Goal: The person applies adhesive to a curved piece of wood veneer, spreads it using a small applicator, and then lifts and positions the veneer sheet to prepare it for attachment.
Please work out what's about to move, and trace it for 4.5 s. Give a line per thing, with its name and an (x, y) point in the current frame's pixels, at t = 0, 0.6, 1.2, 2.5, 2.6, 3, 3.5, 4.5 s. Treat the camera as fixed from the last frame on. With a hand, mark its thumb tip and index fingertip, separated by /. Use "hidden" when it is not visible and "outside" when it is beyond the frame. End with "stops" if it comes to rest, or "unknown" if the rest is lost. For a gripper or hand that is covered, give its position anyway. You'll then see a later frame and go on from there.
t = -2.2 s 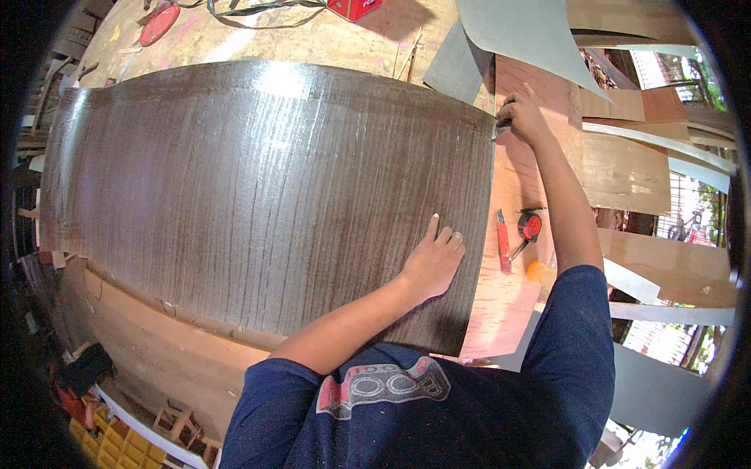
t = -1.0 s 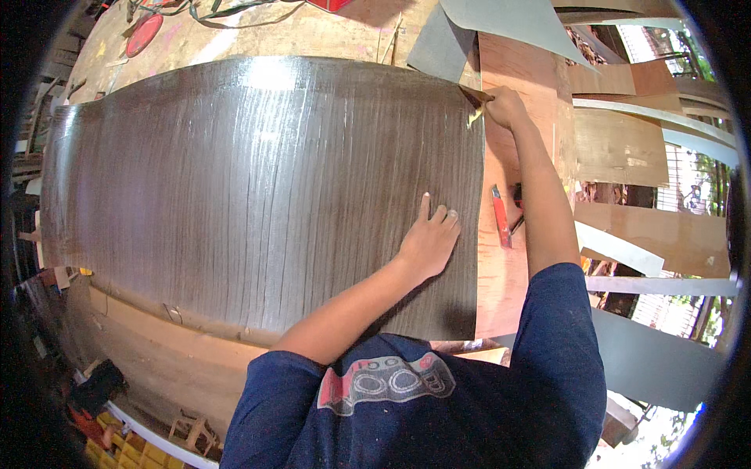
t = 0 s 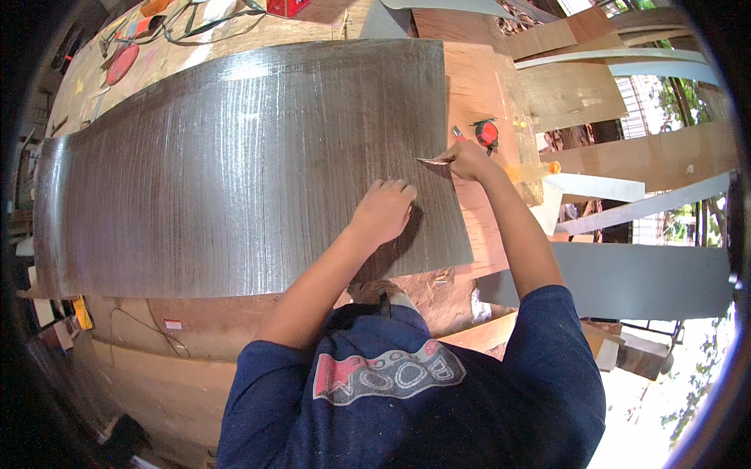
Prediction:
dark wood-grain veneer sheet: (241, 176) (235, 177) (225, 178) (248, 171) (250, 169) (237, 174) (238, 166) (211, 186)
small flat brown glue spreader: (434, 161) (441, 227) (454, 296) (448, 252) (449, 251) (394, 245) (297, 255) (292, 261)
left hand: (407, 210)/(408, 199) (365, 282)/(366, 260) (361, 278)/(366, 260) (341, 285)/(352, 269) (338, 287)/(351, 270) (328, 284)/(343, 276) (239, 294)/(243, 278) (219, 292)/(223, 281)
right hand: (455, 162)/(435, 159) (463, 235)/(445, 227) (463, 305)/(451, 294) (449, 265)/(454, 261) (447, 261)/(450, 261) (396, 265)/(398, 263) (295, 281)/(301, 270) (287, 288)/(295, 274)

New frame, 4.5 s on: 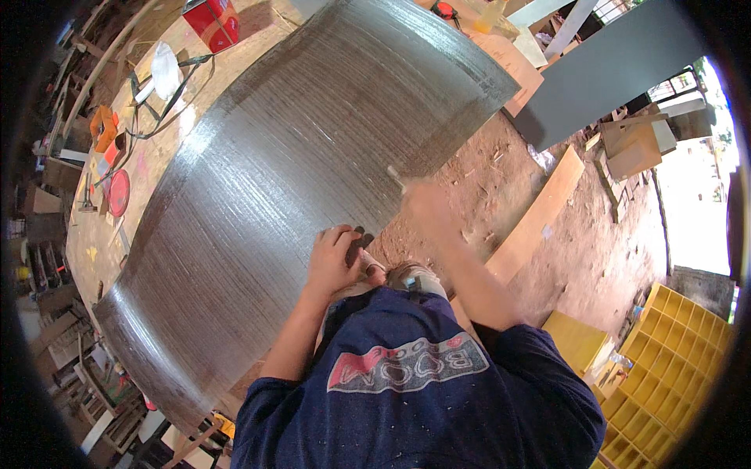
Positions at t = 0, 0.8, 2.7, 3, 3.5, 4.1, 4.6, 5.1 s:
dark wood-grain veneer sheet: (282, 193) (287, 202) (194, 314) (202, 301) (192, 301) (196, 299) (198, 290) (170, 348)
small flat brown glue spreader: (398, 178) (361, 234) (310, 287) (244, 368) (164, 317) (218, 390) (222, 375) (156, 388)
left hand: (359, 251)/(356, 236) (285, 298)/(279, 294) (165, 399)/(157, 394) (175, 395)/(181, 386) (182, 387)/(188, 383) (183, 385)/(189, 381) (175, 393)/(181, 387) (184, 416)/(182, 411)
right hand: (411, 201)/(407, 187) (375, 256)/(372, 234) (316, 294)/(318, 278) (241, 378)/(242, 372) (175, 314)/(167, 307) (228, 398)/(219, 394) (230, 387)/(226, 379) (159, 384)/(157, 372)

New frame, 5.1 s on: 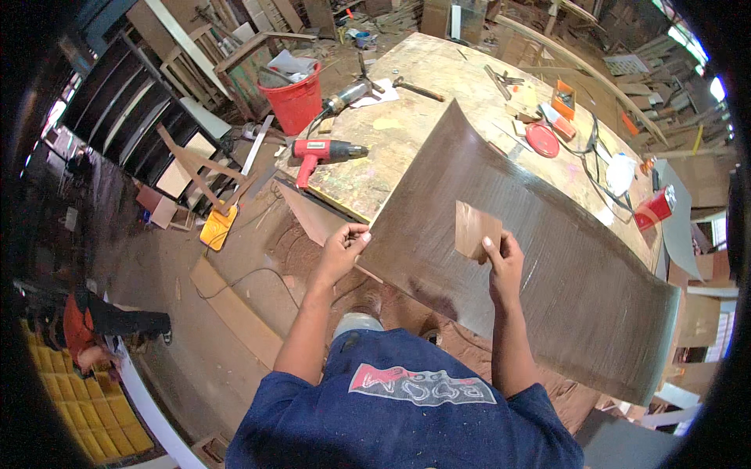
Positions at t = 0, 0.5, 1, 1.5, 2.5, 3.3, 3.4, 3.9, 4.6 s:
dark wood-grain veneer sheet: (540, 267) (507, 229) (495, 224) (536, 265) (568, 296) (587, 304) (588, 302) (611, 319) (596, 307)
small flat brown glue spreader: (476, 231) (339, 145) (328, 178) stops
left hand: (368, 237)/(368, 232) (379, 263)/(382, 257) (365, 270)/(373, 263) (368, 261)/(387, 245) (420, 274)/(433, 270) (453, 274)/(466, 265) (459, 274)/(466, 259) (468, 284)/(446, 257) (471, 287)/(469, 267)
right hand: (487, 239)/(486, 232) (352, 150)/(355, 142) (345, 179)/(353, 170) (478, 255)/(486, 249) (572, 387)/(571, 383) (595, 394)/(594, 392) (604, 398)/(603, 396) (643, 391)/(643, 386) (640, 392)/(649, 378)

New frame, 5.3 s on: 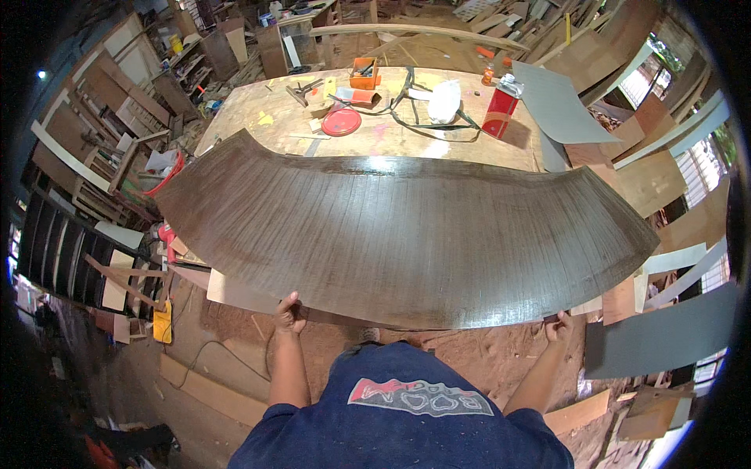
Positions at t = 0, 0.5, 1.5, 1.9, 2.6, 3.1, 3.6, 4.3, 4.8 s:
dark wood-grain veneer sheet: (405, 244) (395, 238) (435, 287) (416, 308) (226, 391) (178, 354) (154, 284) (114, 243) (118, 249)
left hand: (295, 293)/(293, 298) (287, 282)/(289, 286) (266, 354)/(268, 328) (254, 373)/(252, 346) (173, 447)/(162, 422) (152, 455)/(148, 440) (132, 434)/(130, 428) (77, 346)/(75, 337) (82, 317)/(84, 304)
right hand: (560, 314)/(563, 297) (550, 309)/(551, 293) (572, 317)/(570, 292) (572, 323)/(572, 297) (459, 371)/(441, 336) (291, 315)/(290, 308) (211, 257)/(200, 226) (155, 228)/(157, 197) (190, 262)/(188, 239)

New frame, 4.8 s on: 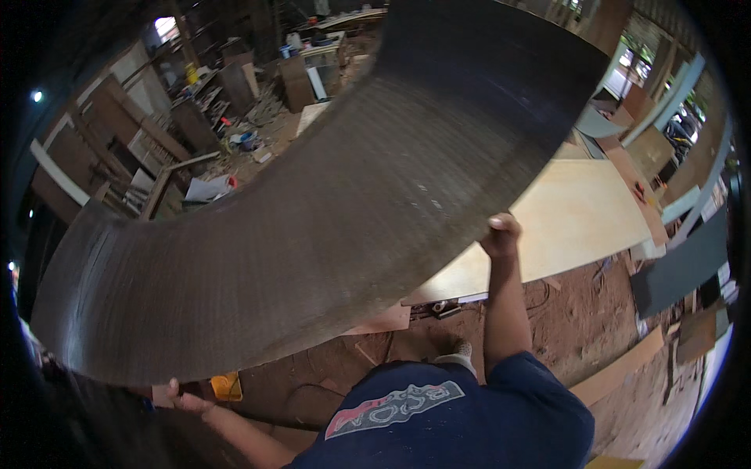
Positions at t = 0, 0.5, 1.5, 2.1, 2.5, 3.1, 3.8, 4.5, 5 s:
dark wood-grain veneer sheet: (323, 240) (321, 254) (219, 187) (167, 153) (145, 153) (203, 134) (278, 101) (313, 86) (323, 84)
left hand: (172, 381)/(166, 360) (199, 343)/(195, 319) (135, 244)/(139, 226) (106, 197)/(108, 184) (100, 185)/(101, 187) (151, 153)/(155, 148) (236, 101)/(245, 98) (295, 73)/(306, 73) (316, 70)/(326, 71)
right hand: (496, 221)/(481, 202) (548, 252)/(532, 223) (453, 174)/(443, 147) (362, 111)/(356, 107) (279, 126)/(283, 103) (310, 148)/(317, 136) (328, 150)/(327, 151) (289, 144)/(289, 144) (276, 126)/(284, 127)

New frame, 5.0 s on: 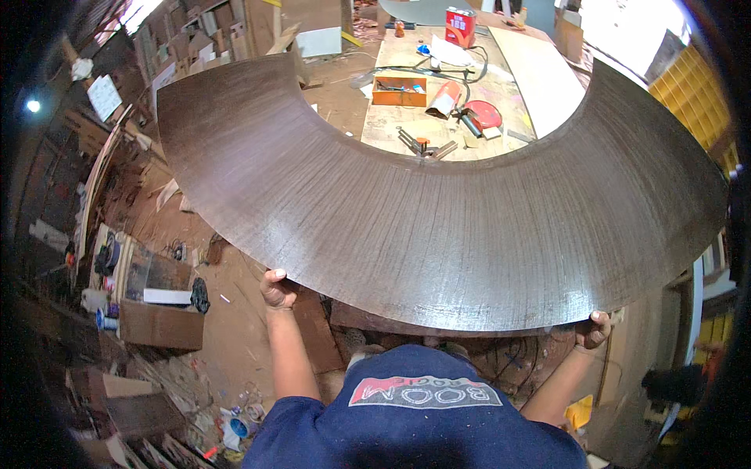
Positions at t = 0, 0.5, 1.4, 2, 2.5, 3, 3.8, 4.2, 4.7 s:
dark wood-grain veneer sheet: (440, 246) (403, 251) (395, 260) (413, 276) (442, 263) (428, 263) (409, 248) (390, 234) (357, 215)
left hand: (276, 271)/(282, 250) (262, 255)/(271, 243) (263, 250)/(270, 240) (276, 234)/(286, 222) (303, 206)/(310, 199) (300, 227)/(302, 221) (276, 223)/(282, 226) (246, 191)/(258, 193) (205, 180)/(217, 183)
right hand: (597, 315)/(590, 305) (521, 370)/(531, 349) (456, 389)/(462, 377) (428, 413)/(446, 397) (439, 387)/(453, 373) (443, 393)/(451, 382) (428, 323)/(428, 328) (420, 252)/(422, 253) (378, 180)/(380, 182)

